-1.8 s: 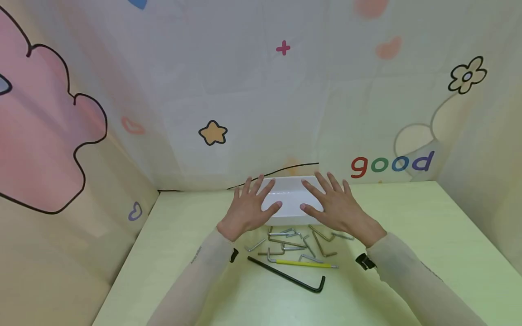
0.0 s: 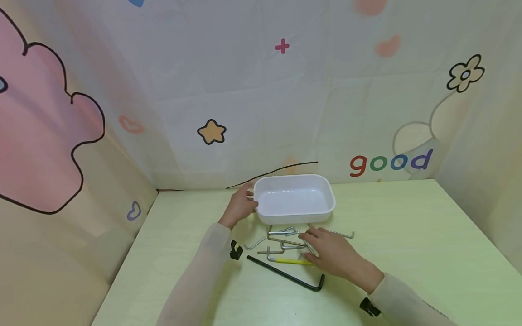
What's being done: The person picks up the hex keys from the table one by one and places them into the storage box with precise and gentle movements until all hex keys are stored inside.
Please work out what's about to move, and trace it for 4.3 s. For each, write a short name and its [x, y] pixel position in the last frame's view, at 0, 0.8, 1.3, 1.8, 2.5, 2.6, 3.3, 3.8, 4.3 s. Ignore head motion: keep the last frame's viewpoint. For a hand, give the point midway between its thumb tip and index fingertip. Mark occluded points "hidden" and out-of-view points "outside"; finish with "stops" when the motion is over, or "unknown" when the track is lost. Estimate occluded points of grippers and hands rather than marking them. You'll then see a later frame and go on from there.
yellow long hex key: [300, 262] [300, 262] [300, 262] [300, 261] [299, 263] [299, 264] [299, 264] [296, 260] [297, 249]
right hand: [301, 241] [303, 245] [305, 254] [302, 255] [301, 255] [301, 255] [302, 256] [301, 253] [300, 243]

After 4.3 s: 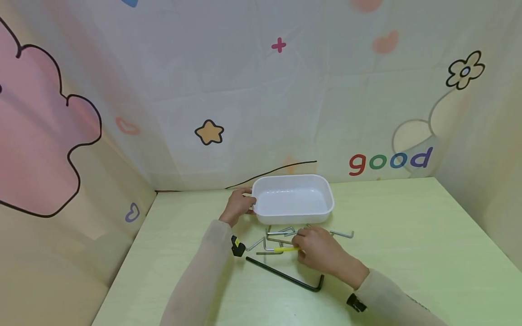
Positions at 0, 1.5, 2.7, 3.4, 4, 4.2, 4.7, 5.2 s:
yellow long hex key: [296, 249] [299, 213] [296, 193] [294, 191] [292, 203] stops
right hand: [299, 244] [301, 211] [300, 193] [296, 191] [292, 190] [292, 191] [293, 191] [289, 195]

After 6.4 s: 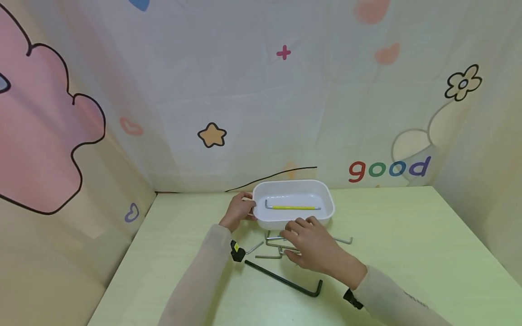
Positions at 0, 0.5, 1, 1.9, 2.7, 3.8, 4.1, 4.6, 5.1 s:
large black hex key: [285, 281] [285, 281] [285, 281] [284, 278] [285, 275] [288, 260] [291, 255] [293, 244] [292, 230]
right hand: [284, 239] [287, 260] [284, 275] [290, 274] [297, 269] [298, 253] [301, 249] [302, 239] [301, 226]

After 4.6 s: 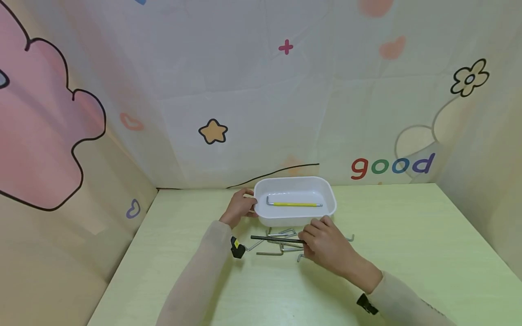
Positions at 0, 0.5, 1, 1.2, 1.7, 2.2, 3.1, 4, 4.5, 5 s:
large black hex key: [294, 241] [294, 227] [296, 212] [295, 207] [297, 191] [296, 193] [295, 198] [294, 210] stops
right hand: [303, 236] [302, 224] [304, 210] [302, 206] [304, 192] [303, 195] [301, 196] [298, 194] [302, 199] [309, 207]

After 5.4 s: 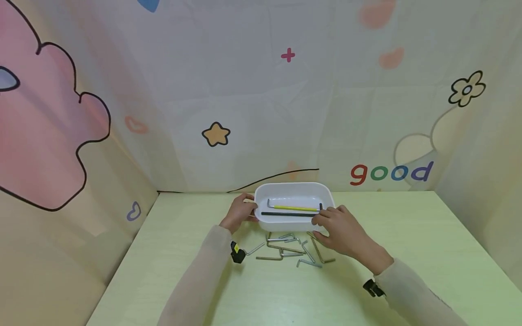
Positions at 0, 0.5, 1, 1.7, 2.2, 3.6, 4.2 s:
right hand: [313, 226] [320, 242] [331, 240] [338, 244] [339, 242] [341, 243] [337, 237]

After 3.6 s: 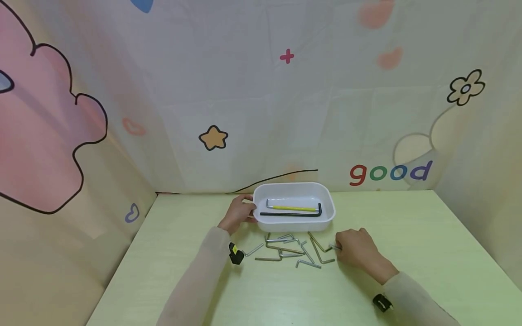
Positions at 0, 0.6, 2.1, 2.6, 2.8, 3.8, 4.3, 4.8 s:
small silver hex key: [335, 247] [332, 241] [310, 218] [305, 214] [305, 211] [300, 196] [298, 193] [295, 202]
right hand: [341, 244] [336, 238] [314, 216] [309, 211] [308, 210] [304, 196] [301, 193] [299, 193]

